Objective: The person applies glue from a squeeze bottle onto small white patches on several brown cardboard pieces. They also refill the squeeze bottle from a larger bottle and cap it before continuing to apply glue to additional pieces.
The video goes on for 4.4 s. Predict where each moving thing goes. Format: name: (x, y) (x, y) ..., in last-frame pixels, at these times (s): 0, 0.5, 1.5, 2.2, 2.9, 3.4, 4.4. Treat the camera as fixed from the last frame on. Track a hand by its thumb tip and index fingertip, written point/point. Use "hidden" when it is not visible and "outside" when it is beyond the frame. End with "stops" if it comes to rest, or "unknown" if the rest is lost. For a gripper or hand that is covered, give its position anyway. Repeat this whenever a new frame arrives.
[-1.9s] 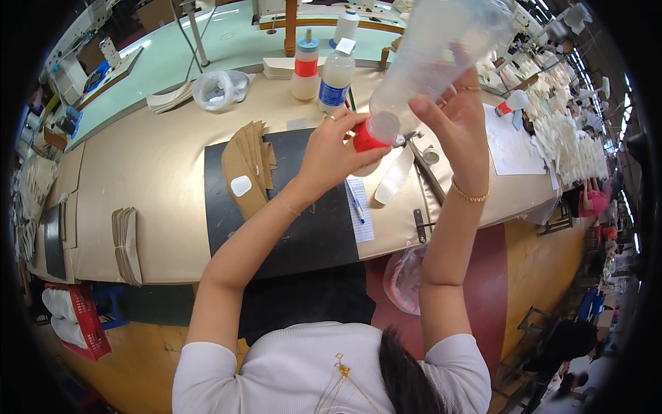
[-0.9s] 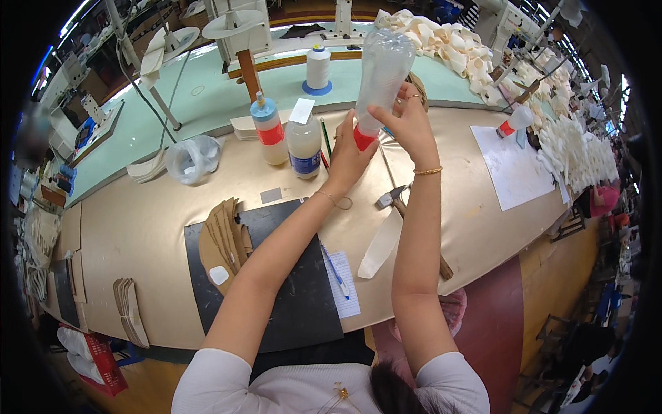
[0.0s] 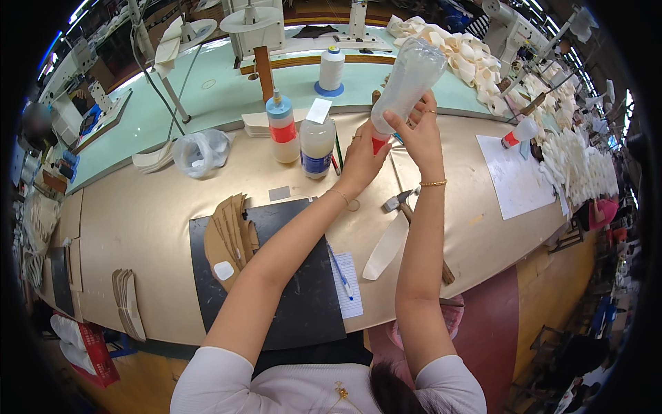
small white paper card: (319, 111) (319, 111) (319, 111) (319, 111) (319, 111) (321, 106) (353, 223)
stack of brown cardboard pieces: (230, 238) (230, 238) (239, 256) (233, 294) (236, 292) (253, 298) (237, 292)
left hand: (389, 145)/(375, 118) (397, 176)/(360, 136) (224, 263)/(225, 251) (211, 295)/(231, 292) (235, 294)/(245, 279) (255, 302)/(264, 270) (243, 302)/(226, 281)
right hand: (384, 114)/(415, 88) (392, 123)/(438, 95) (242, 269)/(262, 238) (241, 350)/(235, 312) (324, 149)/(336, 130) (323, 107)/(331, 105) (353, 227)/(357, 220)

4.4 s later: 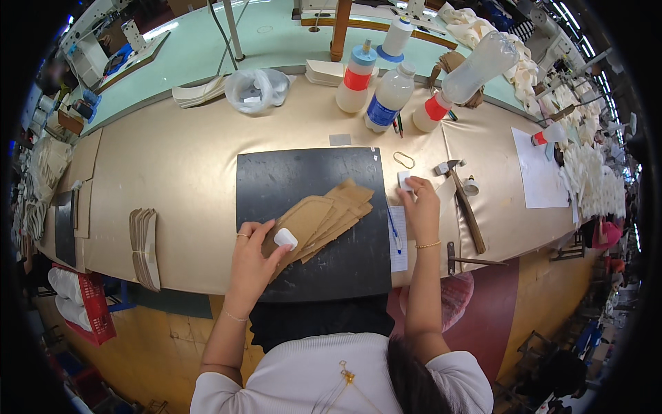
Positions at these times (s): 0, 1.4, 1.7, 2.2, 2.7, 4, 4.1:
blue-label plastic bottle: (389, 99) (404, 194) (400, 245) (474, 260) (469, 236) (467, 239) (464, 249)
stack of brown cardboard pieces: (319, 223) (300, 229) stops
brown piece with white patch: hidden (291, 240) (296, 242) (336, 246) (340, 252) (357, 242) (359, 243)
left hand: (288, 248)/(272, 224) (291, 247)/(285, 232) (300, 252)/(295, 225) (338, 269)/(333, 227) (346, 279)/(335, 225) (360, 275)/(346, 224) (360, 276)/(347, 226)
right hand: (403, 184)/(408, 178) (367, 247)/(375, 157) (361, 295)/(378, 199) (470, 308)/(486, 197) (501, 270)/(476, 184) (484, 274)/(479, 185) (472, 293)/(484, 193)

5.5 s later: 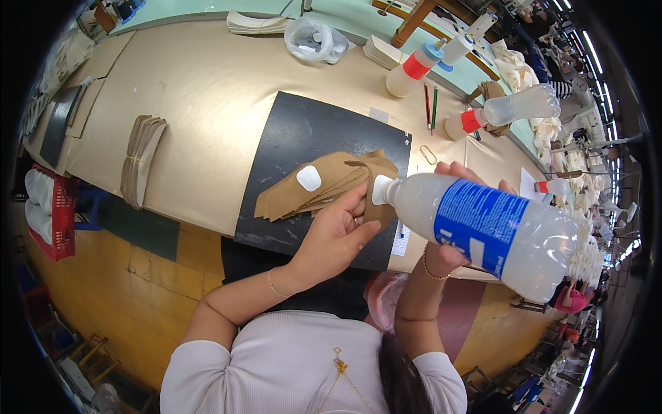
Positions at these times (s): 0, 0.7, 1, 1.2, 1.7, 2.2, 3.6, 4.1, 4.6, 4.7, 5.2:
large clear plastic bottle: (520, 106) (520, 106) (520, 106) (520, 106) (520, 106) (520, 106) (511, 84) (507, 83) (512, 91) stops
blue-label plastic bottle: (478, 225) (474, 213) (463, 204) (481, 215) (486, 220) (460, 215) (449, 209) stops
brown piece with white patch: (381, 190) (374, 183) (374, 195) (362, 193) (216, 132) stops
left hand: (382, 225)/(379, 177) (369, 218)/(375, 169) (374, 227)/(377, 182) (348, 221)/(352, 176) (198, 151)/(181, 132) (488, 137)/(485, 86) (497, 119)/(484, 91) stops
right hand: (431, 266)/(499, 185) (433, 249)/(499, 171) (411, 236)/(489, 164) (458, 233)/(499, 181) (506, 239)/(493, 194) (482, 228)/(462, 196) (458, 218)/(433, 194) stops

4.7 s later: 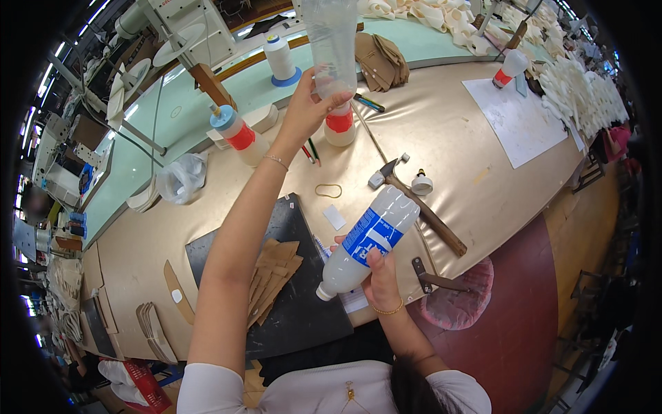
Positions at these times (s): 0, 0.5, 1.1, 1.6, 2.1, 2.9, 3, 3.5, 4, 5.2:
blue-label plastic bottle: (369, 240) (370, 241) (369, 238) (368, 238) (345, 258) (281, 314) (272, 323) (278, 332) (252, 355) (337, 283)
brown piece with white patch: hidden hidden hidden hidden (232, 310) (230, 324) (231, 327) (236, 323) (227, 315) (184, 267)
left hand: (351, 92)/(328, 67) (351, 93)/(327, 67) (346, 88)/(314, 63) (233, 278)/(221, 262) (252, 312)/(231, 302) (256, 334)/(254, 307) (258, 338)/(254, 311) (265, 333)/(255, 303) (262, 331)/(251, 298) (193, 274)/(179, 264)
right hand: (374, 252)/(355, 229) (376, 250)/(357, 229) (377, 249)/(356, 226) (394, 240)/(362, 211) (388, 249)/(333, 223) (269, 366)/(287, 243) (257, 373)/(279, 250) (269, 377)/(280, 262) (272, 401)/(232, 289) (317, 339)/(357, 209)

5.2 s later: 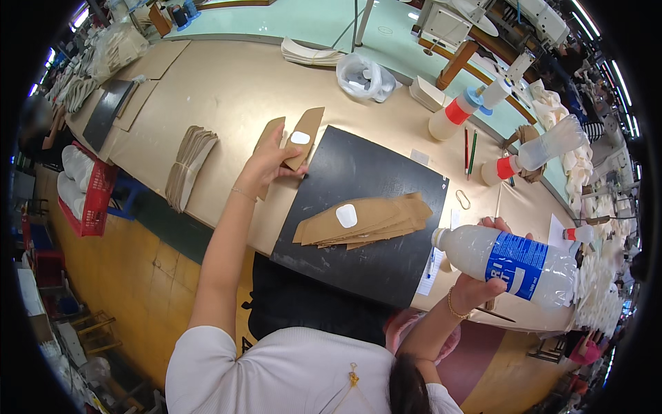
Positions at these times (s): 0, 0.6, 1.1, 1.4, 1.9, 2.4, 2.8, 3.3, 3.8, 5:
blue-label plastic bottle: (507, 262) (504, 268) (496, 273) (502, 279) (502, 281) (493, 287) (502, 281) (517, 267) (504, 263) (498, 281)
brown piece with white patch: hidden (347, 216) (349, 229) (365, 235) (409, 243) (415, 236) (416, 231) (296, 117) (249, 137) (249, 137)
left hand: (299, 152)/(281, 130) (346, 234)/(338, 199) (347, 250)/(349, 224) (369, 254)/(376, 229) (403, 262)/(412, 229) (404, 262)/(412, 220) (406, 260)/(415, 218) (279, 139)/(285, 106) (239, 165)/(224, 143) (359, 235)/(362, 212)
right hand: (499, 287)/(527, 233) (506, 299)/(524, 235) (490, 304)/(510, 239) (506, 313)/(519, 245) (483, 309)/(524, 241) (462, 315)/(520, 242) (462, 325)/(529, 246) (505, 290)/(540, 238) (494, 289)/(528, 230) (492, 314)/(514, 247)

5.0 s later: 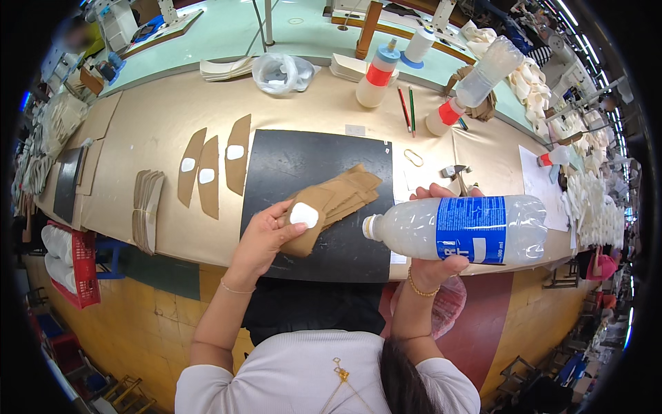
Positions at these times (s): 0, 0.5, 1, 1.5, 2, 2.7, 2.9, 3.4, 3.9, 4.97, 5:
blue-label plastic bottle: (460, 229) (456, 233) (448, 226) (429, 239) (456, 215) (453, 224) (456, 225) (456, 230) (465, 223) (458, 245) (461, 243)
brown piece with white patch: (304, 217) (355, 213) (348, 208) (341, 200) (288, 101) (268, 135) stops
brown piece with white patch: hidden hidden hidden hidden hidden (306, 207) (312, 216) (306, 207) (307, 212) (366, 218) (367, 219)
left hand: (307, 224)/(307, 201) (353, 232)/(352, 195) (345, 233)/(346, 193) (344, 232)/(342, 188) (283, 111)/(287, 85) (306, 217)/(297, 192) (308, 225)/(298, 206) (300, 221)/(285, 205) (301, 225)/(290, 210) (367, 249)/(370, 206) (366, 249)/(369, 207)
right hand: (460, 267)/(473, 187) (415, 282)/(483, 192) (401, 276)/(476, 179) (385, 306)/(462, 188) (427, 238)/(475, 178) (427, 251)/(467, 182) (436, 251)/(470, 185) (440, 258)/(470, 187) (479, 250)/(476, 185) (428, 281)/(487, 194) (426, 281)/(488, 196)

